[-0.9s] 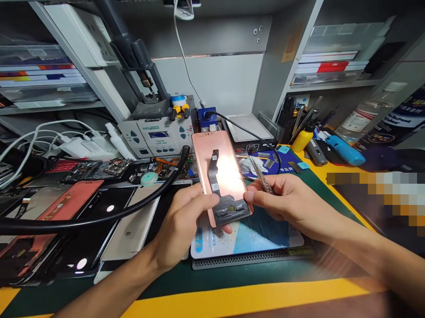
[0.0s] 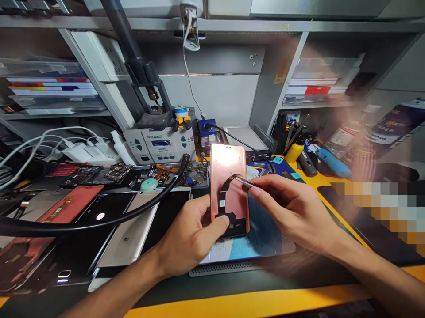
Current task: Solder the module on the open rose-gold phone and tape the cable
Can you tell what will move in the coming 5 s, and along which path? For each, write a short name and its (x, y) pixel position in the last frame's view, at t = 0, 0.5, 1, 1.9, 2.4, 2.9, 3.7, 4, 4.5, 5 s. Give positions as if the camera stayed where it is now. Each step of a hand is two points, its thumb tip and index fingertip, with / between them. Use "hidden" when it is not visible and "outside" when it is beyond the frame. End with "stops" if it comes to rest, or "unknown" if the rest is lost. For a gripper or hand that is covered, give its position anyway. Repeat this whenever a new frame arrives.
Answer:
rose-gold phone panel with black flex cable: (229, 189) (220, 184) (221, 186) (220, 183) (219, 185) (221, 184) stops
metal tweezers: (248, 184) (234, 201) (236, 205) (240, 209) (234, 209) (236, 210) (237, 211) stops
left hand: (236, 216)/(236, 222) (221, 201)/(229, 205) (232, 192)/(231, 205) (226, 190)/(221, 213) (224, 188)/(223, 210) (224, 188)/(224, 208) (226, 189)/(218, 214) (228, 191)/(219, 215) (225, 190)/(219, 214) (229, 189)/(225, 213)
right hand: (248, 190)/(244, 193) (249, 204)/(238, 200) (249, 207)/(237, 202) (248, 214)/(245, 214) (248, 205)/(243, 204) (247, 210)/(242, 208) (245, 212)/(242, 210) (245, 212)/(243, 212) (245, 212)/(243, 211) (246, 216)/(245, 223)

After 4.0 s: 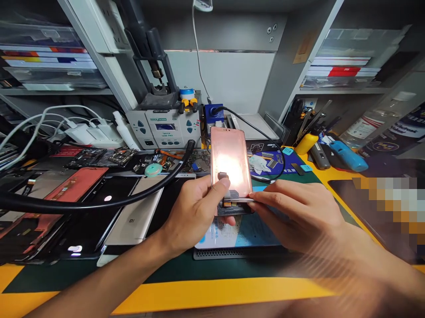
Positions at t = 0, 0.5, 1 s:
right hand: (253, 201)/(251, 200) (253, 201)/(251, 200) (255, 205)/(253, 212)

